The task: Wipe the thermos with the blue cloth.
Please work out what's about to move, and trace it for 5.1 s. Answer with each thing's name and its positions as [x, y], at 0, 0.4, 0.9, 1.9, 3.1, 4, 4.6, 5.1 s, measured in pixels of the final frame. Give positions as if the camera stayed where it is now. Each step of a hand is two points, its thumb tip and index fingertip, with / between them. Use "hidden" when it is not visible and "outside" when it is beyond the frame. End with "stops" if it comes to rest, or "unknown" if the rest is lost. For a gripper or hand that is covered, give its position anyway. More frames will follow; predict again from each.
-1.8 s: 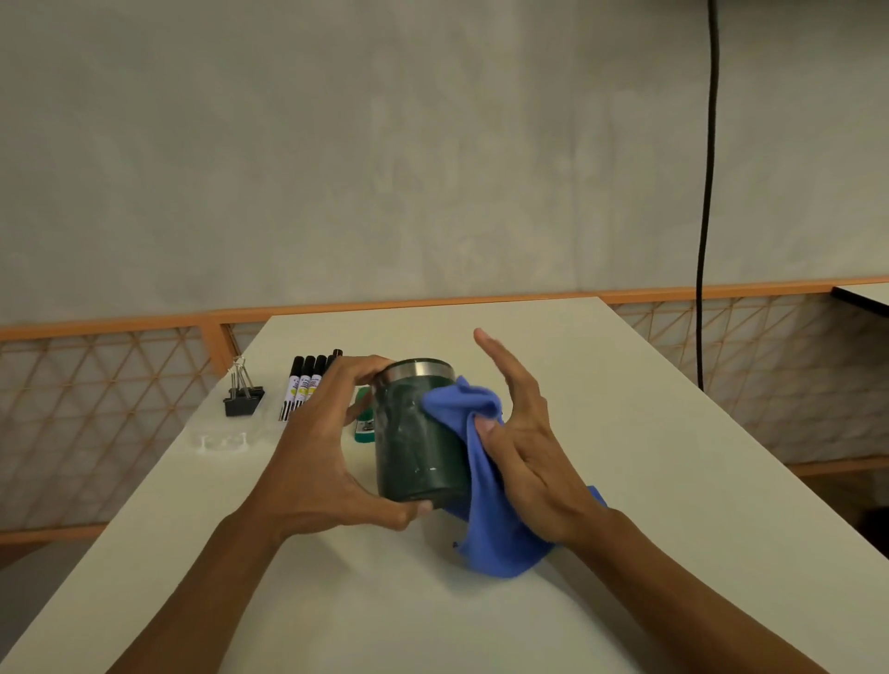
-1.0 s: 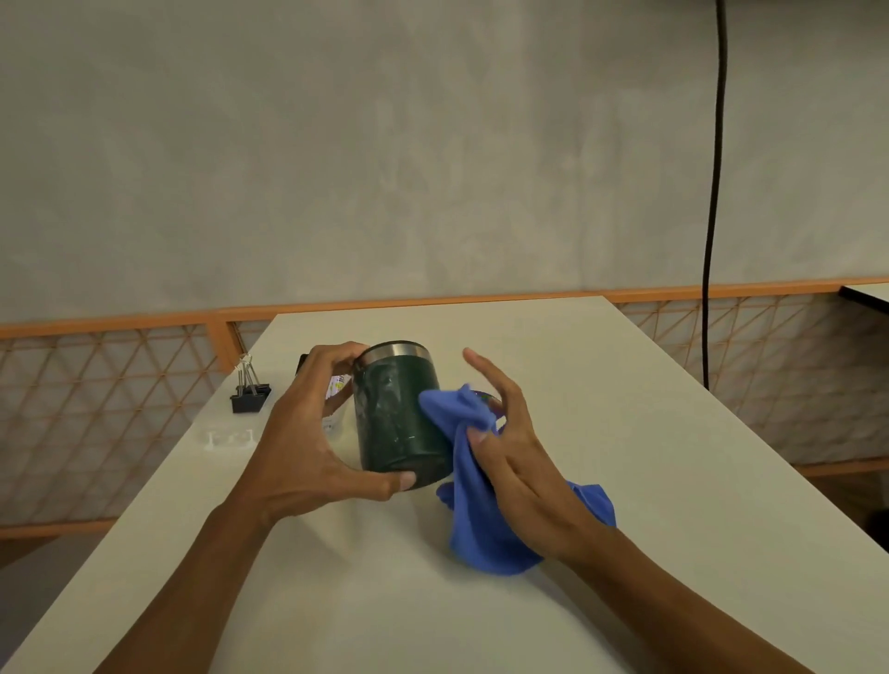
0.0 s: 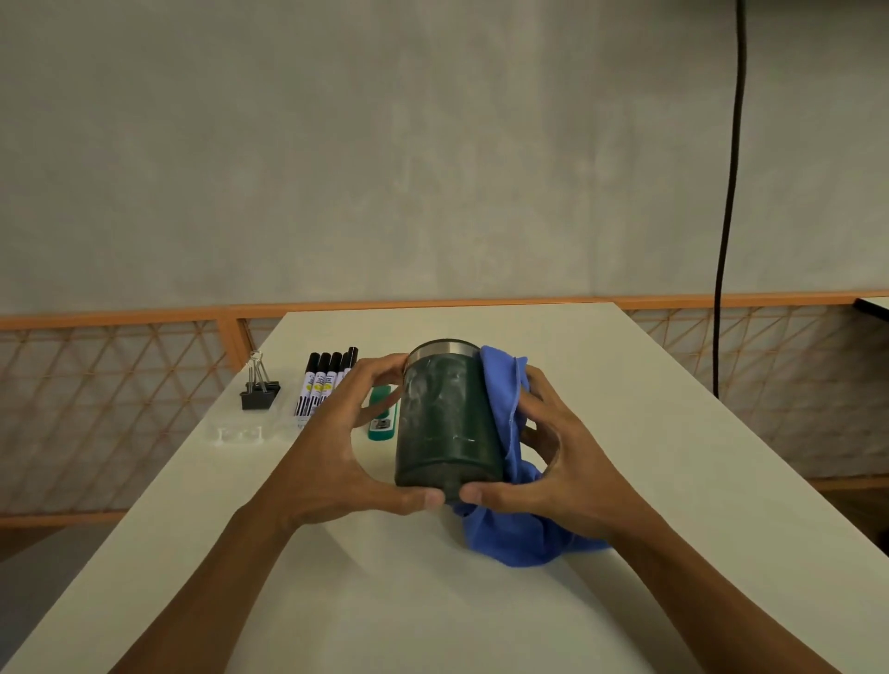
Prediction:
dark green thermos mug: [447, 420] [418, 396] [439, 418] [428, 421] [452, 451] [415, 425] [458, 433] [421, 399]
blue cloth: [514, 470] [489, 475] [507, 490] [495, 486] [515, 487] [497, 490] [526, 470] [500, 471]
left hand: [435, 489]/[413, 361] [420, 469]/[382, 346] [437, 495]/[408, 357] [436, 492]/[410, 364] [455, 516]/[437, 385] [417, 491]/[396, 358] [448, 504]/[417, 344] [420, 470]/[382, 346]
right hand: [465, 486]/[473, 381] [464, 473]/[482, 482] [512, 413]/[481, 374] [499, 421]/[485, 351] [507, 392]/[504, 329] [466, 457]/[477, 380] [483, 506]/[495, 390] [471, 464]/[474, 378]

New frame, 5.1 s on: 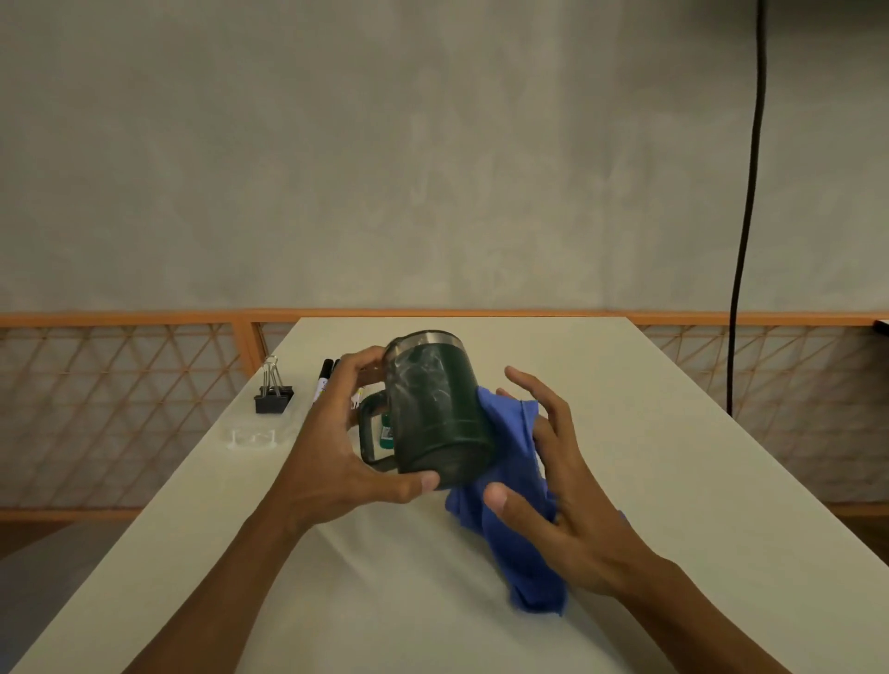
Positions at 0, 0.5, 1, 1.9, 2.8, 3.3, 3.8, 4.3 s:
dark green thermos mug: [436, 410] [461, 452] [421, 427] [430, 444] [459, 461] [436, 431] [465, 451] [462, 447]
blue cloth: [515, 486] [523, 525] [489, 516] [498, 522] [527, 499] [510, 501] [530, 509] [529, 497]
left hand: [434, 482]/[399, 357] [448, 524]/[437, 382] [430, 494]/[407, 367] [437, 510]/[423, 386] [447, 527]/[438, 371] [435, 505]/[417, 371] [452, 526]/[444, 387] [448, 521]/[440, 383]
right hand: [486, 478]/[492, 392] [511, 431]/[474, 393] [492, 466]/[455, 460] [495, 452]/[467, 481] [473, 525]/[483, 398] [467, 493]/[455, 435] [530, 412]/[490, 396] [515, 402]/[474, 379]

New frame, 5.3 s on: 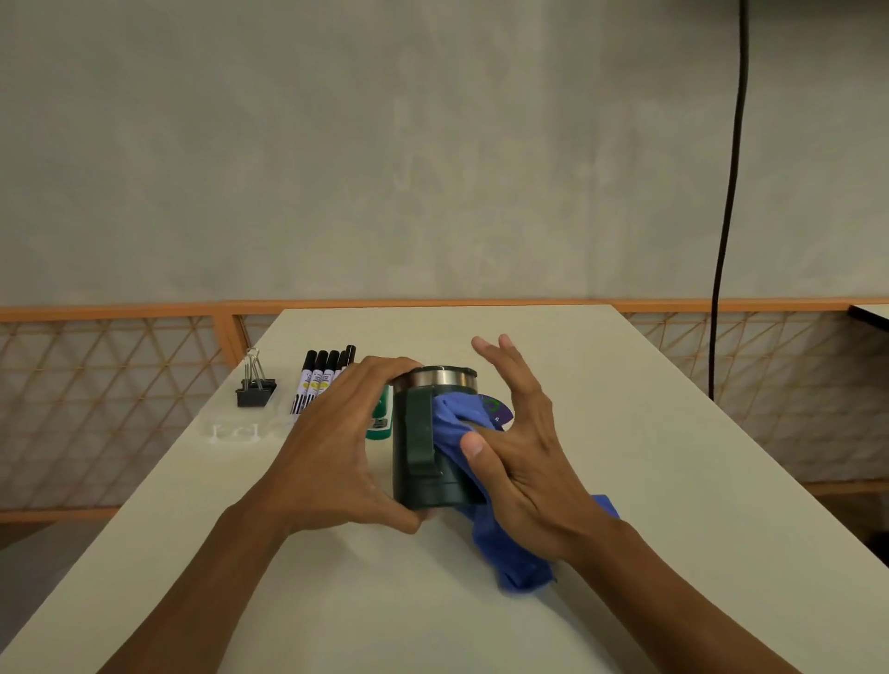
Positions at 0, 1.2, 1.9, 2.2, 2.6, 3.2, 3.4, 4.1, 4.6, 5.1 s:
dark green thermos mug: [429, 438] [402, 411] [395, 410] [402, 405] [405, 400] [437, 444] [437, 443] [446, 416] [448, 440] [422, 443]
blue cloth: [492, 514] [472, 503] [467, 497] [469, 487] [473, 486] [477, 512] [486, 499] [496, 496] [515, 501] [508, 496]
left hand: [427, 510]/[425, 378] [414, 478]/[387, 356] [420, 477]/[389, 348] [428, 473]/[388, 328] [433, 469]/[387, 325] [435, 482]/[454, 362] [430, 463]/[459, 363] [438, 433]/[457, 360] [463, 459]/[425, 350] [440, 458]/[415, 382]
right hand: [470, 428]/[446, 454] [470, 456]/[449, 482] [475, 448]/[477, 491] [481, 424]/[459, 383] [487, 428]/[475, 417] [471, 400]/[478, 409] [477, 389]/[482, 420] [477, 387]/[486, 390] [502, 395]/[493, 400] [486, 408]/[500, 370]

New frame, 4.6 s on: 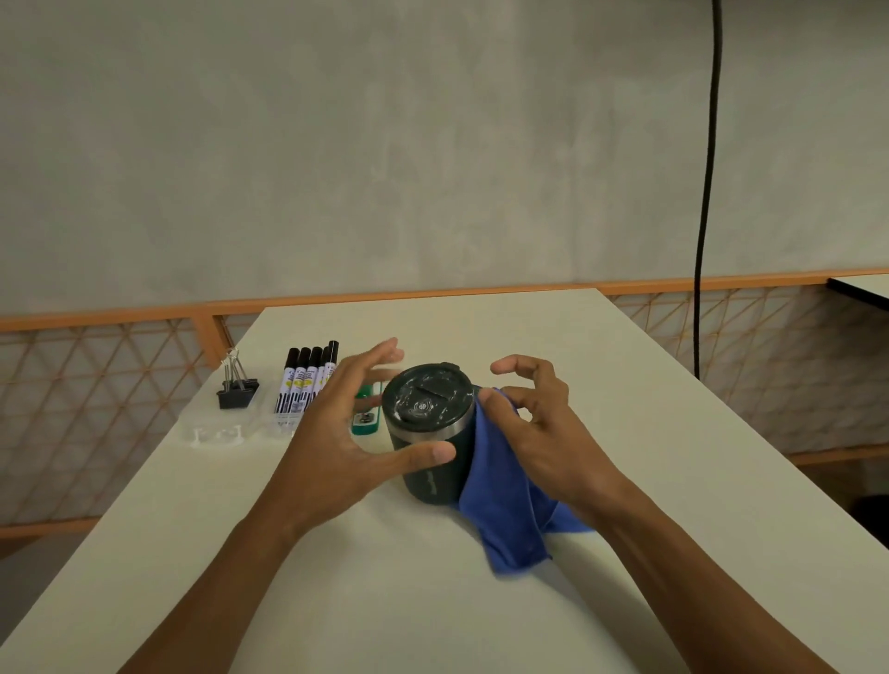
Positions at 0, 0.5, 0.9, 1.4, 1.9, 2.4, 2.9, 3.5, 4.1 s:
dark green thermos mug: [431, 432] [404, 438] [401, 440] [394, 433] [387, 431] [346, 407] [358, 389] [362, 390] [394, 407]
blue cloth: [501, 491] [494, 485] [494, 488] [491, 495] [490, 514] [469, 489] [535, 489] [537, 489] [483, 487]
left hand: [447, 451]/[404, 342] [424, 451]/[396, 375] [395, 420]/[382, 369] [373, 394]/[378, 361] [359, 373]/[373, 377] [349, 374]/[326, 336] [334, 356]/[311, 342] [328, 353]/[321, 368] [376, 381]/[349, 349]
right hand: [485, 385]/[475, 390] [467, 399]/[482, 359] [481, 395]/[458, 395] [478, 399]/[450, 391] [458, 428]/[449, 456] [481, 414]/[447, 415] [421, 440]/[404, 382] [412, 460]/[412, 420] [487, 394]/[489, 352]

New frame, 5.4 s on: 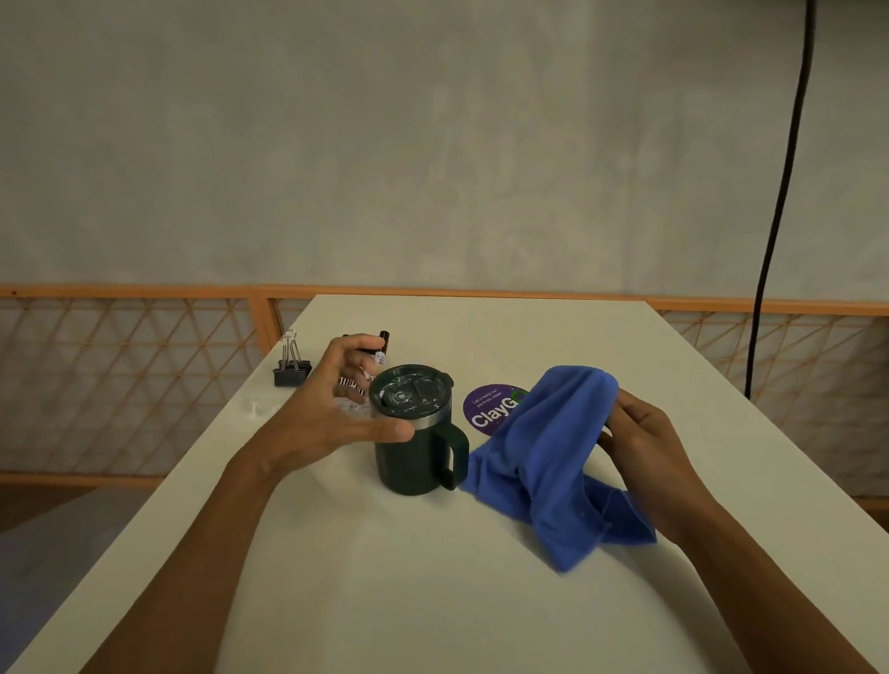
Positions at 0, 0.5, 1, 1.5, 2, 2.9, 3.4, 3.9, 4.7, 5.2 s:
dark green thermos mug: [415, 432] [436, 420] [433, 414] [437, 401] [449, 402] [452, 408] [447, 415] [450, 421] [446, 422] [437, 402]
blue cloth: [553, 463] [545, 465] [546, 461] [537, 458] [514, 457] [514, 457] [513, 463] [522, 482] [515, 476] [518, 473]
left hand: [406, 435]/[387, 345] [410, 423]/[399, 374] [418, 449]/[408, 436] [400, 378]/[403, 401] [447, 391]/[434, 398] [443, 389]/[433, 397] [441, 386]/[436, 400] [447, 392]/[430, 409] [438, 383]/[430, 407] [427, 374]/[420, 387]
right hand: [593, 397]/[569, 392] [579, 405]/[556, 406] [578, 402]/[558, 394] [559, 397]/[564, 376] [522, 401]/[554, 336] [511, 414]/[536, 339] [506, 405]/[492, 406] [515, 391]/[494, 393] [512, 412]/[491, 411] [518, 403]/[548, 334]

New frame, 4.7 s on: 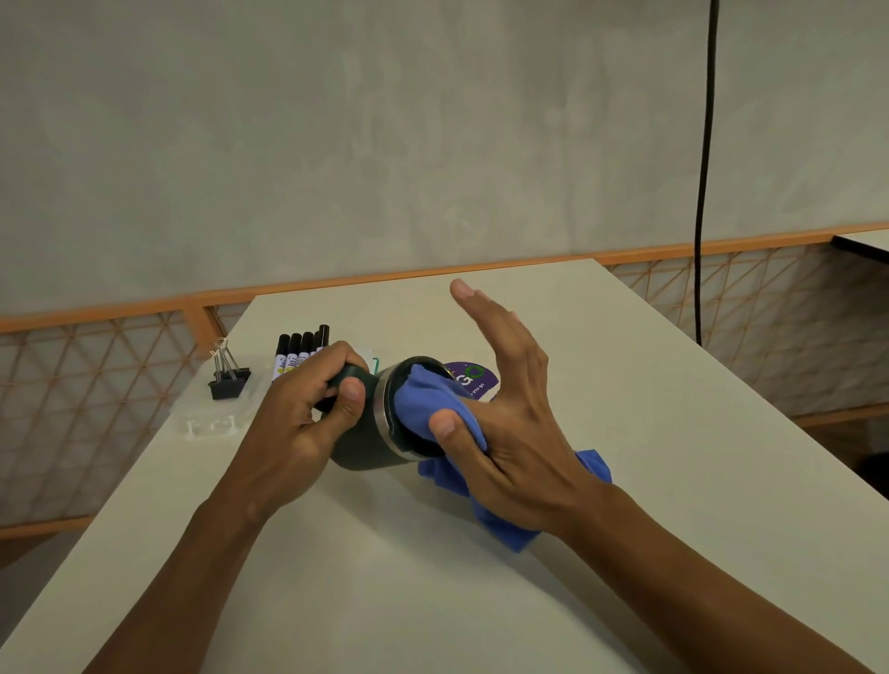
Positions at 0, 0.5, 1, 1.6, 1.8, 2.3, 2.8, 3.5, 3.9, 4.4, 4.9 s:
dark green thermos mug: [381, 414] [371, 394] [366, 389] [366, 391] [369, 395] [375, 393] [375, 398] [370, 376] [360, 365] [371, 377] [371, 379]
blue cloth: [451, 461] [455, 458] [470, 471] [471, 464] [475, 457] [477, 477] [472, 475] [470, 464] [461, 457] [459, 450] [459, 450]
left hand: [363, 374]/[363, 400] [352, 367]/[352, 380] [345, 364]/[341, 380] [342, 359]/[344, 382] [345, 363]/[349, 384] [361, 373]/[349, 386] [361, 374]/[347, 386] [352, 370]/[343, 374] [338, 364]/[330, 373] [353, 366]/[345, 377] [352, 364]/[346, 375]
right hand: [439, 395]/[423, 396] [446, 383]/[470, 306] [460, 380]/[446, 345] [463, 382]/[467, 329] [460, 371]/[461, 368] [469, 384]/[457, 409] [448, 395]/[448, 414] [480, 380]/[470, 336] [474, 380]/[483, 313] [473, 376]/[500, 297] [468, 370]/[491, 295]

